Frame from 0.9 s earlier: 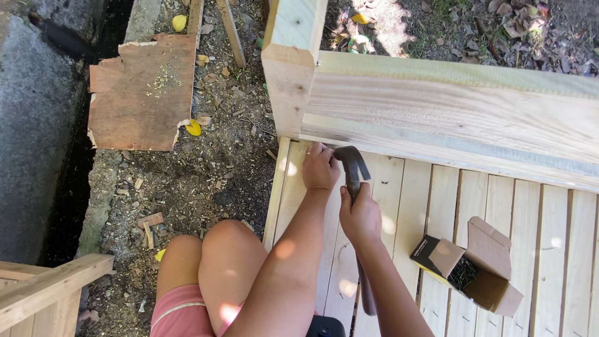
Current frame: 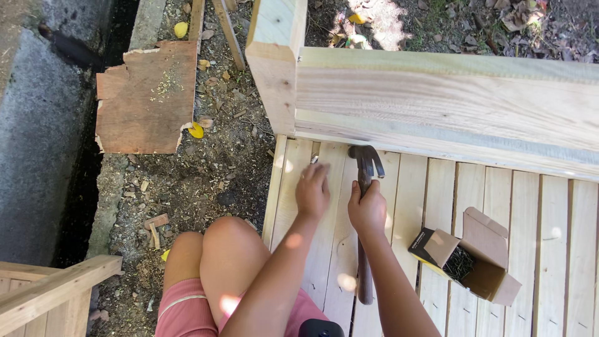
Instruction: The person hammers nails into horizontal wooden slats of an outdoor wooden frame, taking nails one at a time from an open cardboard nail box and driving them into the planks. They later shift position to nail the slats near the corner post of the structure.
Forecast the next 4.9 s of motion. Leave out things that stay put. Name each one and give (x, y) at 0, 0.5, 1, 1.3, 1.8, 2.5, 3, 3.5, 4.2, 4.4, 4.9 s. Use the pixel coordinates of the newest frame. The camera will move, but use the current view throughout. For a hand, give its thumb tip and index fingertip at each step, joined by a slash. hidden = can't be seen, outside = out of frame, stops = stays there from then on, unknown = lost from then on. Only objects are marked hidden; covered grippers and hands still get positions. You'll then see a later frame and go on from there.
claw hammer with dark handle: (365, 174) (365, 174) (366, 171) (357, 169) (367, 177) (384, 204) stops
left hand: (325, 178)/(329, 167) (335, 195)/(335, 174) (336, 195)/(335, 172) (336, 195)/(335, 173) (337, 196)/(335, 174) (328, 177)/(317, 182) (325, 183)/(318, 187) (324, 183)/(315, 187) (334, 186)/(318, 166) (328, 181)/(319, 172) (320, 186)/(314, 179)
right hand: (355, 182)/(364, 190) (355, 186)/(365, 194) (353, 184)/(361, 191) (345, 181)/(358, 183) (358, 189)/(366, 196) (370, 211)/(381, 218) stops

